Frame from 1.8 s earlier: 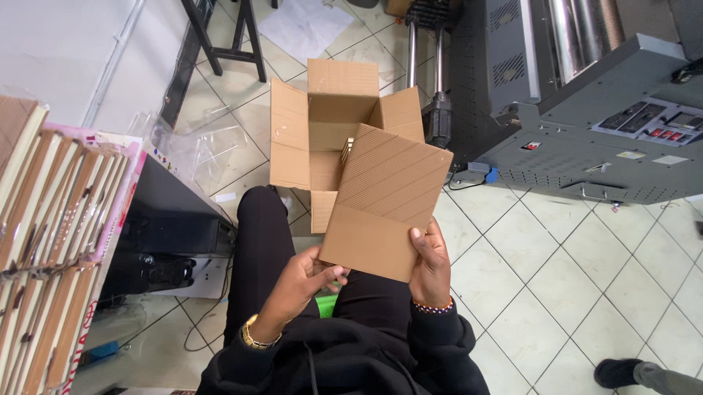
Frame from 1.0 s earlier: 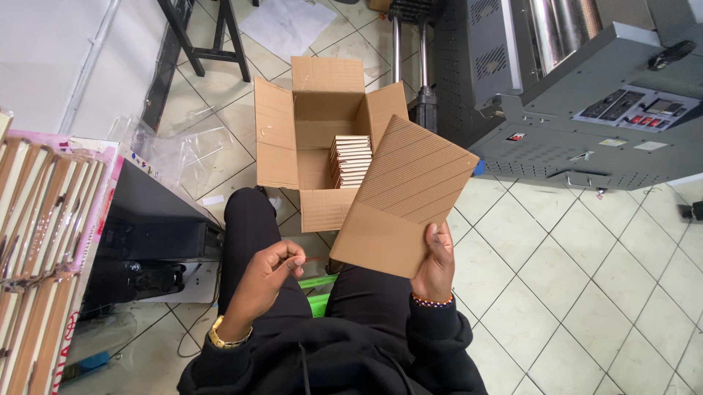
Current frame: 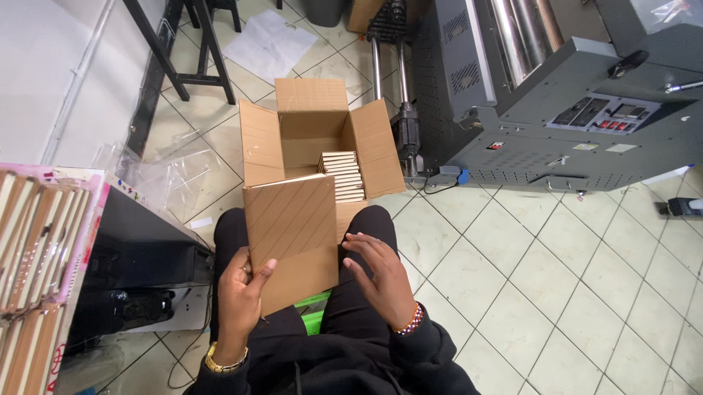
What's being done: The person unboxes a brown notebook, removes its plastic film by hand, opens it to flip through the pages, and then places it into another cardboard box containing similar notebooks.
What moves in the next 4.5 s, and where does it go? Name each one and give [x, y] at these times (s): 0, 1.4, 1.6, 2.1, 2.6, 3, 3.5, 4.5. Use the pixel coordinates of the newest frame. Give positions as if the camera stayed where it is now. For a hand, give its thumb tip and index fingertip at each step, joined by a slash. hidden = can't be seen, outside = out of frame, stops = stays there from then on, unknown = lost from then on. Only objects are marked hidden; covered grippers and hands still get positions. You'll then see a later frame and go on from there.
brown striped notebook: [292, 241] [319, 240] [328, 223] [357, 194] [351, 160] [323, 121] [324, 109] [334, 153]
left hand: [273, 262]/[270, 253] [304, 250]/[305, 246] [309, 235]/[306, 230] [309, 209]/[315, 193] [313, 168]/[317, 158] [298, 144]/[307, 130] [307, 132]/[313, 118] [328, 162]/[329, 156]
right hand: [345, 261]/[343, 245] [356, 250]/[345, 240] [366, 241]/[347, 229] [384, 205]/[368, 210] [371, 175]/[367, 179] [329, 139]/[330, 137] [336, 118]/[330, 112] [342, 162]/[341, 158]

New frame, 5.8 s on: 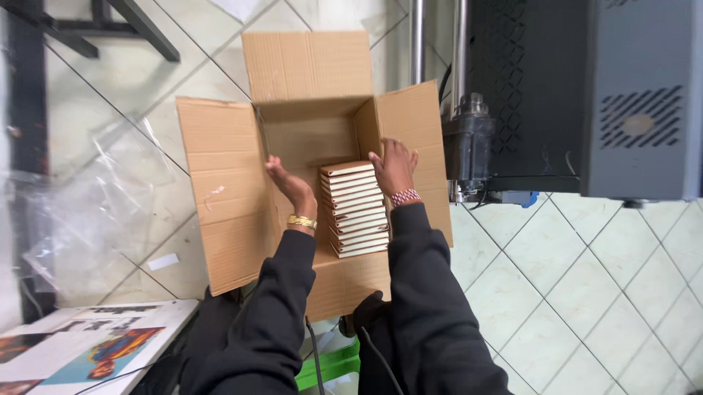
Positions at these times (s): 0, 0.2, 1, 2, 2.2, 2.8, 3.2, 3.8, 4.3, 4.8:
left hand: [269, 165]/[272, 156] [161, 221]/[191, 162] unknown
right hand: [368, 152]/[380, 138] [389, 216]/[397, 193] outside unknown

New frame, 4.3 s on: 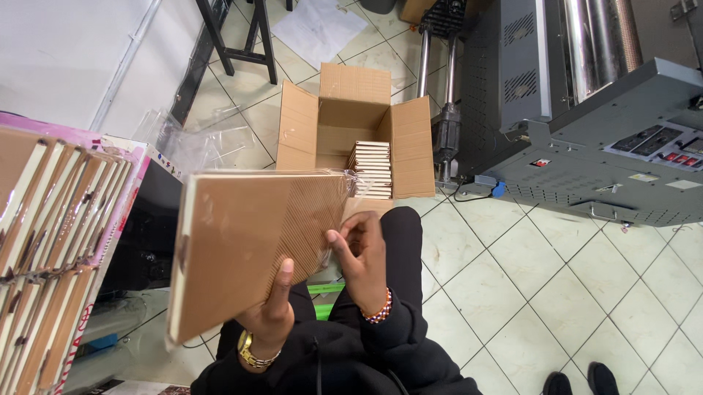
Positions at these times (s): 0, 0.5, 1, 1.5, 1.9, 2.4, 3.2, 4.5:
brown striped notebook: [261, 244] [247, 238] [220, 212] [271, 265] [252, 251] [260, 236] [314, 219] [391, 196]
clear plastic film sleeve: [264, 244] [250, 236] [220, 212] [270, 264] [252, 247] [258, 232] [311, 211] [136, 208]
left hand: [287, 261]/[263, 248] [273, 257]/[240, 238] [239, 242]/[187, 223] [285, 260]/[295, 255] [282, 268]/[263, 258] [287, 263]/[275, 255] [241, 278]/[240, 291] outside
right hand: [329, 232]/[344, 230] [341, 227]/[345, 236] [379, 215]/[370, 223] [297, 292]/[309, 228] [343, 229]/[340, 209] [342, 229]/[337, 221] [358, 231]/[341, 216] [407, 208]/[391, 197]

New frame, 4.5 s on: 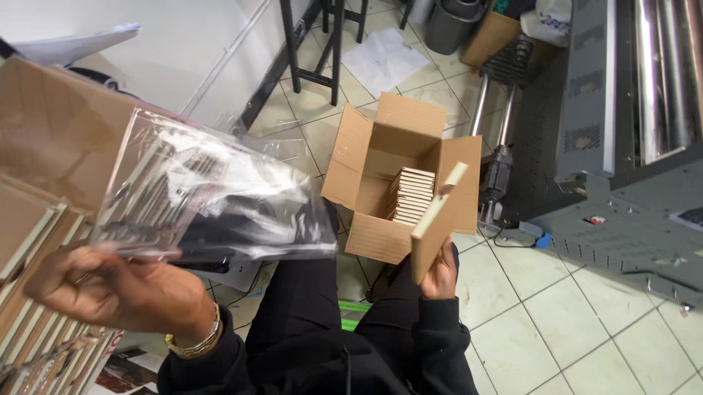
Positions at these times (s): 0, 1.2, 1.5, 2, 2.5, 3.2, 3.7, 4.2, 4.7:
brown striped notebook: [437, 223] [422, 222] [417, 223] [421, 189] [426, 169] [454, 172] [452, 181] [444, 178] [449, 172]
clear plastic film sleeve: [209, 192] [247, 159] stops
left hand: [100, 254]/[91, 253] [262, 193]/[270, 190] [290, 181]/[290, 187] [387, 164]/[394, 163] [398, 155]/[400, 147] [433, 156]/[433, 158] [440, 162]/[444, 170] [413, 160]/[412, 166] [413, 147]/[410, 146]
right hand: [451, 238]/[435, 225] [453, 230]/[440, 224] [450, 229]/[439, 223] [449, 227]/[454, 219] [448, 197]/[456, 187] [462, 199]/[468, 191] stops

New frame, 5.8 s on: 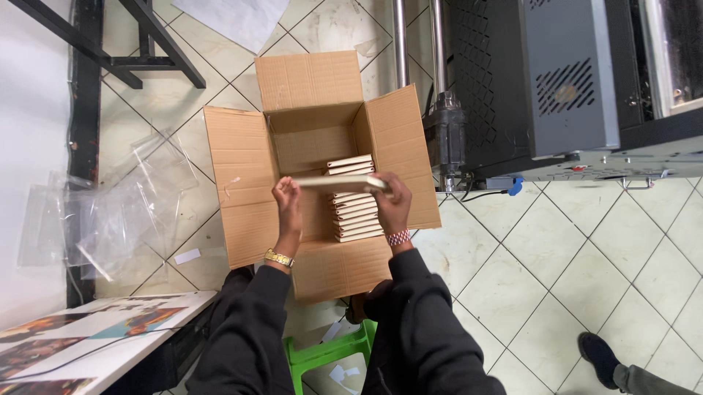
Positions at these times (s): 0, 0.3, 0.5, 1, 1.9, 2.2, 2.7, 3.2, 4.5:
brown striped notebook: [341, 184] [351, 139] [347, 145] [347, 155] [345, 156] stops
left hand: [294, 183]/[285, 179] [312, 180]/[305, 181] [309, 167]/[304, 165] [323, 171]/[323, 156] [315, 163]/[299, 154] [295, 135]/[273, 121] [168, 235]/[133, 199] outside unknown
right hand: [366, 186]/[372, 175] [356, 147]/[350, 137] [350, 149]/[343, 144] [343, 159]/[337, 159] [345, 159]/[357, 142] [355, 146]/[362, 135] [368, 227]/[372, 205] outside/[301, 394] outside

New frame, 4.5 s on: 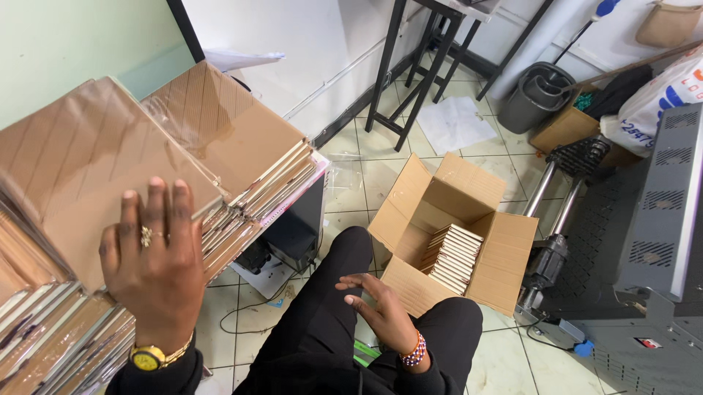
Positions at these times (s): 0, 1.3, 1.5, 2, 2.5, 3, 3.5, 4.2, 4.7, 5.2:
plastic-wrapped brown notebook: [101, 176] [383, 301] [392, 306] [405, 322] [402, 322] [402, 323] [393, 328] [392, 336] [388, 322] [397, 306]
left hand: [195, 204]/[178, 183] [336, 308]/[332, 282] [347, 317]/[344, 287] [369, 334]/[373, 312] [369, 335]/[374, 312] [369, 336]/[375, 313] [353, 321]/[357, 298] [343, 305]/[345, 284] [345, 303]/[346, 285] [347, 285]/[343, 268]
right hand: [345, 297]/[340, 281] [493, 312]/[500, 285] [504, 306]/[492, 291] [491, 319]/[488, 323] [498, 314]/[486, 321] [493, 315]/[482, 323] [492, 333]/[494, 334] [505, 350]/[501, 347] [495, 316]/[476, 314] [540, 322]/[527, 305]

